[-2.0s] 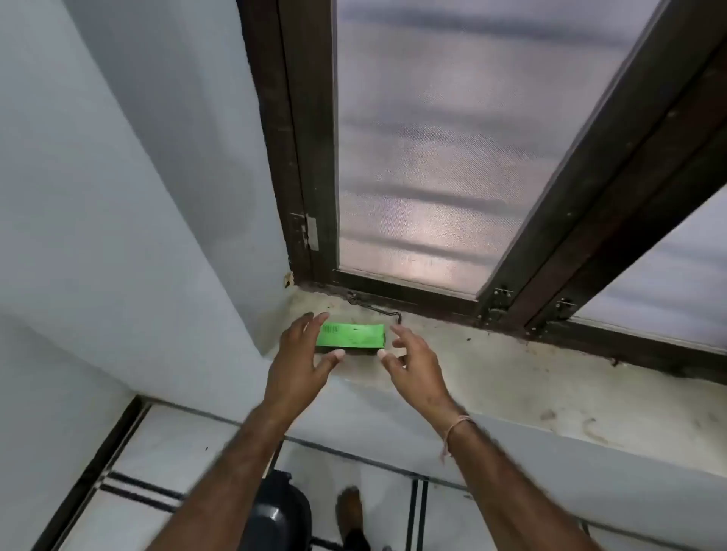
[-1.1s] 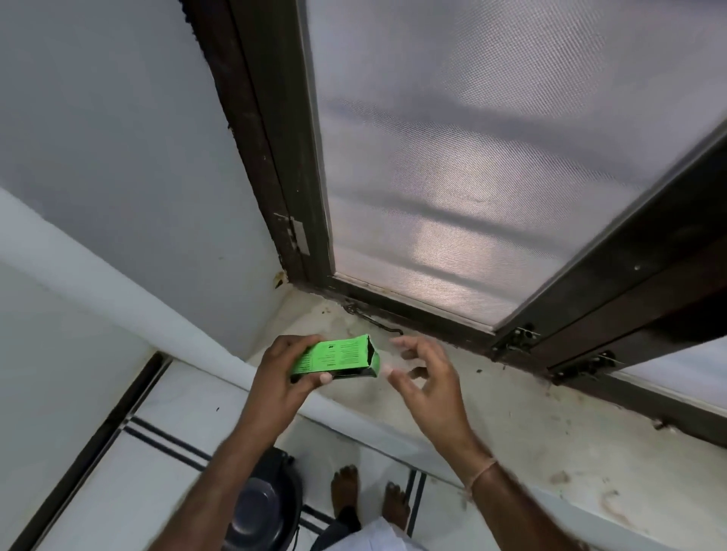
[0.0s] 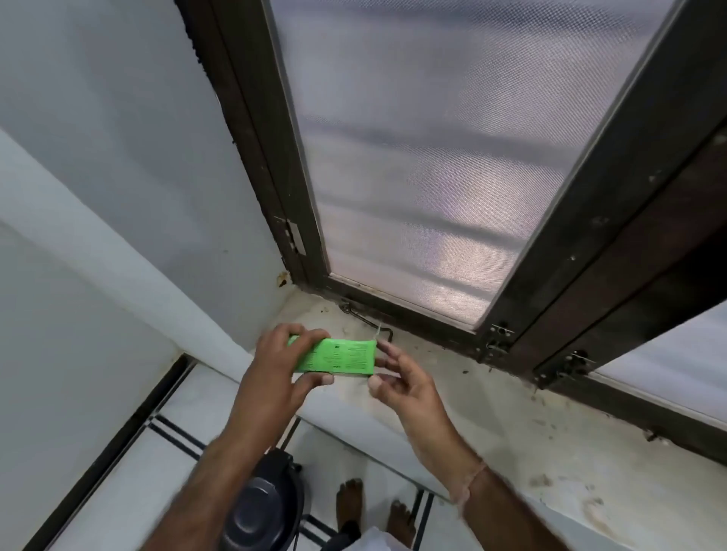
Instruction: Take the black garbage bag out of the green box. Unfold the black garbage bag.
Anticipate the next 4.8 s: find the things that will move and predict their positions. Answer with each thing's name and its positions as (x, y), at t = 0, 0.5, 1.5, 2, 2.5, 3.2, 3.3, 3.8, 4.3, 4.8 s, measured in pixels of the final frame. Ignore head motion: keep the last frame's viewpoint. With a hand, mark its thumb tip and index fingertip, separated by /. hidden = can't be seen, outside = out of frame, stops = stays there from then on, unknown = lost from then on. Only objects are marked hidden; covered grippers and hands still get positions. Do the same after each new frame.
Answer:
green cardboard box: (336, 356) (323, 333) (323, 351) stops
roll of black garbage bags: hidden (388, 356) (365, 368) (354, 426) (265, 475) (213, 530) (211, 543) outside outside outside
black garbage bag: hidden hidden hidden hidden (306, 453) (250, 539) (250, 543) outside outside outside
left hand: (330, 374)/(327, 334) (312, 358)/(318, 315) (355, 362)/(365, 357) (325, 388)/(357, 386) (255, 420)/(293, 424) (214, 466)/(258, 461) (210, 473)/(257, 470) (191, 496)/(247, 488) (193, 495)/(254, 493) (176, 495)/(243, 491)
right hand: (367, 379)/(375, 341) (393, 363)/(389, 348) (368, 380)/(375, 370) (356, 389)/(357, 407) (326, 392)/(307, 397) (235, 468)/(234, 470) (234, 476)/(235, 490) (206, 504)/(221, 499) (234, 495)/(229, 501) (243, 489)/(232, 492)

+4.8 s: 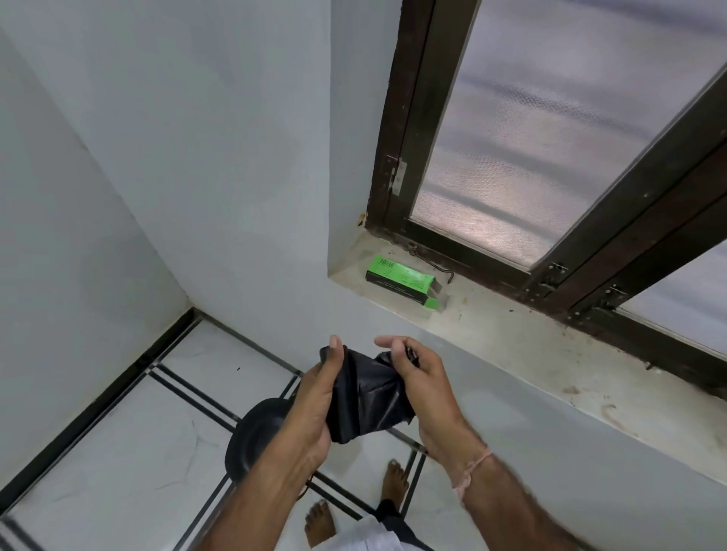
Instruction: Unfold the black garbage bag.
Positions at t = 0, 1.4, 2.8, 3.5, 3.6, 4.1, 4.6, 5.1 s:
green cardboard box: (401, 281) (401, 281) (401, 281) (401, 281) (401, 281) (401, 281) (406, 282) (424, 278)
roll of black garbage bags: (340, 395) (331, 391) (347, 399) (310, 376) (308, 374) (400, 317) (476, 290) (476, 281)
black garbage bag: (383, 392) (376, 388) (380, 392) (424, 381) (432, 379) (437, 373) (498, 335) (505, 318)
left hand: (343, 336)/(367, 358) (316, 335)/(356, 353) (330, 348)/(362, 364) (284, 330)/(304, 340) (282, 331)/(303, 339) (375, 292)/(386, 295) (409, 293)/(403, 266) (432, 291)/(424, 261)
right hand: (386, 343)/(374, 346) (374, 349)/(371, 355) (364, 353)/(372, 366) (423, 335)/(416, 337) (425, 326)/(417, 334) (412, 317)/(404, 308) (488, 293)/(483, 284) (480, 282)/(476, 271)

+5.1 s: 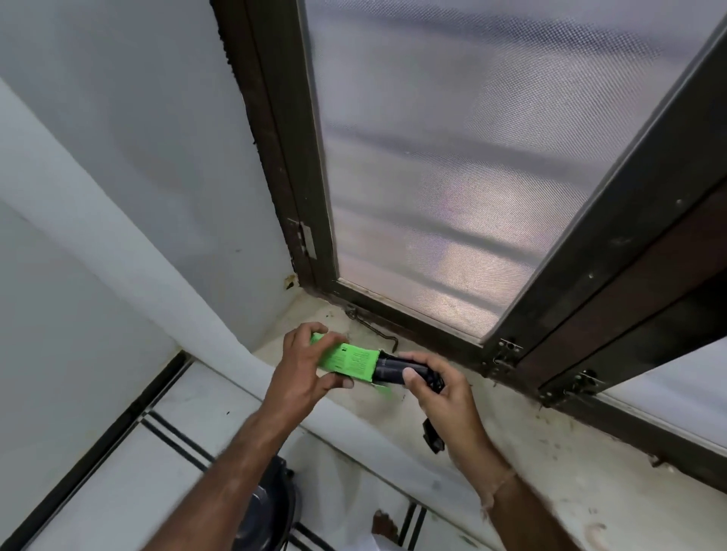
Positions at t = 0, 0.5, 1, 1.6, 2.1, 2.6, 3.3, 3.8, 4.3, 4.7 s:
green cardboard box: (346, 360) (336, 365) (348, 372) (346, 371) (345, 379) (353, 385) (346, 357) (334, 356) stops
black garbage bag: (434, 423) (414, 382) (425, 391) (433, 407) (422, 390) (419, 400) (394, 409) (268, 462) outside outside
left hand: (353, 379)/(347, 338) (346, 384)/(333, 355) (356, 392)/(343, 357) (352, 393)/(342, 355) (352, 399)/(342, 357) (356, 404)/(350, 359) (343, 381)/(341, 327) (261, 410)/(284, 428) outside outside
right hand: (406, 371)/(400, 357) (376, 365)/(379, 336) (388, 370)/(384, 343) (398, 360)/(391, 339) (376, 378)/(387, 369) (382, 375)/(389, 374) (373, 375)/(379, 366) (283, 398)/(259, 417) outside outside

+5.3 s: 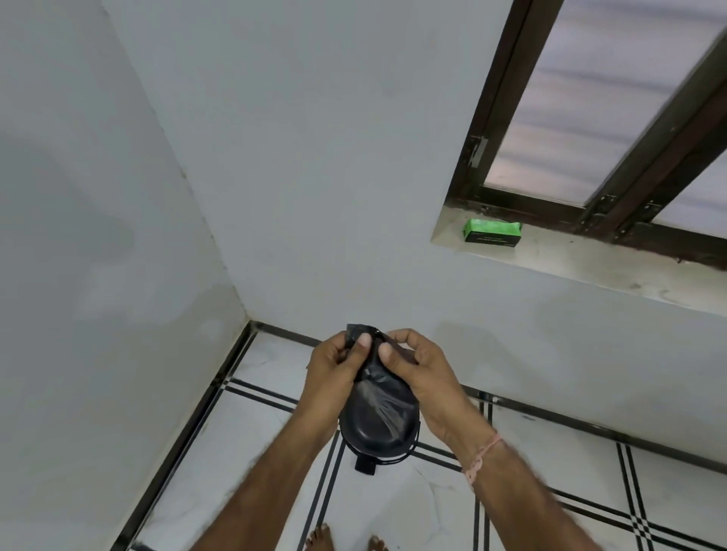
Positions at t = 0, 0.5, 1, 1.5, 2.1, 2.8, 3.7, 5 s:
black garbage bag: (378, 386) (355, 425) (359, 474) (340, 412) (341, 422) (333, 413) (326, 420) (346, 396)
left hand: (371, 336)/(380, 341) (339, 355)/(351, 382) (371, 386)/(366, 381) (307, 362)/(327, 371) (324, 354)/(354, 377) (333, 370)/(359, 382) (263, 363)/(294, 376) (268, 364)/(285, 368)
right hand: (377, 347)/(377, 345) (377, 381)/(366, 385) (365, 370)/(354, 386) (372, 359)/(366, 376) (380, 334)/(370, 360) (338, 374)/(342, 393) (360, 392)/(343, 388) (438, 348)/(409, 363)

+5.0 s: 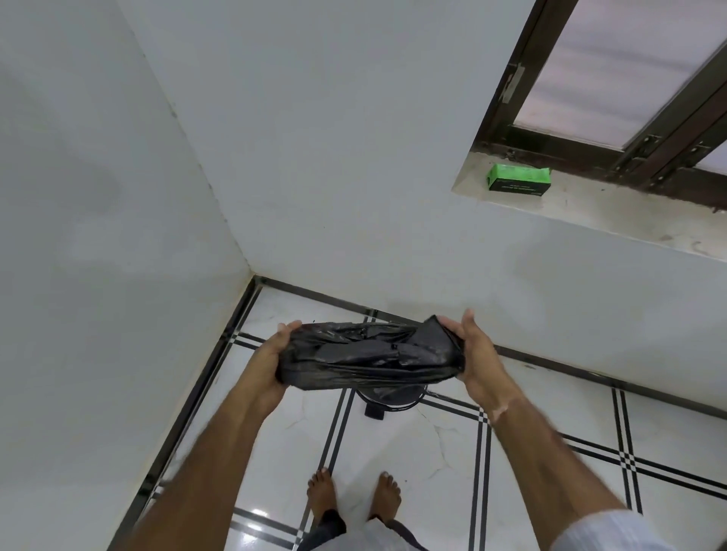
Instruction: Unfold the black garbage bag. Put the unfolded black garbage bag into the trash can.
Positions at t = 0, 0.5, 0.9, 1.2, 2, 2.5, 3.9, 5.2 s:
black garbage bag: (370, 354) (364, 391) (349, 260) (344, 360) (368, 339) (399, 343) (395, 369) (391, 357)
left hand: (289, 323)/(305, 326) (289, 337)/(321, 363) (289, 292)/(308, 308) (252, 306)/(287, 340) (283, 311)/(311, 320) (343, 320)/(366, 329) (382, 357)/(379, 355) (364, 337)/(363, 339)
right hand: (469, 305)/(433, 320) (397, 348)/(390, 380) (364, 320)/(371, 301) (437, 300)/(388, 325) (439, 311)/(420, 317) (444, 325)/(433, 324) (429, 352)/(418, 357) (433, 340)/(419, 353)

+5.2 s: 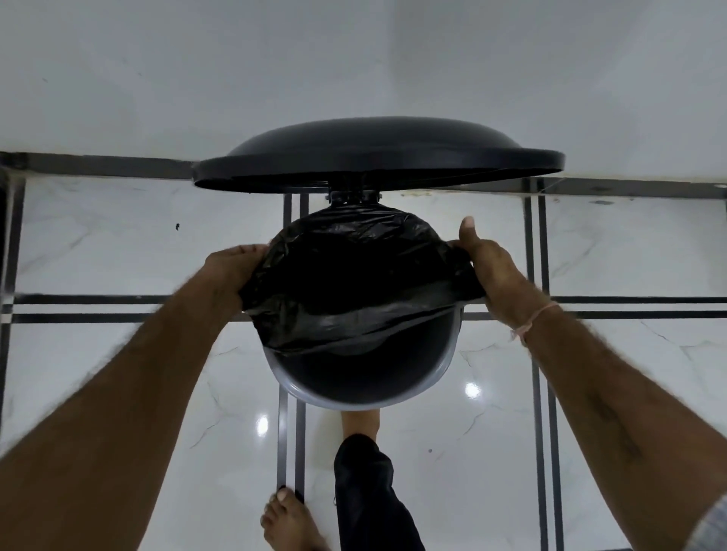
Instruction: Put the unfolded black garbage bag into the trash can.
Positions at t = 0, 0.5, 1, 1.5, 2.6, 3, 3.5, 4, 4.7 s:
black garbage bag: (361, 282) (366, 292) (362, 299) (359, 307) (360, 304) (359, 305) (364, 302) stops
left hand: (279, 248)/(278, 254) (263, 319)/(261, 330) (265, 353)/(279, 363) (285, 383)/(295, 398) (281, 354)/(288, 362) (282, 355)/(287, 358) (279, 353)/(287, 356) (278, 354)/(292, 359) (291, 375)/(311, 373)
right hand: (465, 213)/(430, 254) (469, 302)/(456, 297) (450, 348)/(452, 350) (405, 390)/(394, 401) (411, 393)/(391, 374) (438, 344)/(453, 358) (454, 355)/(447, 362) (458, 341)/(436, 342) (408, 368)/(405, 370)

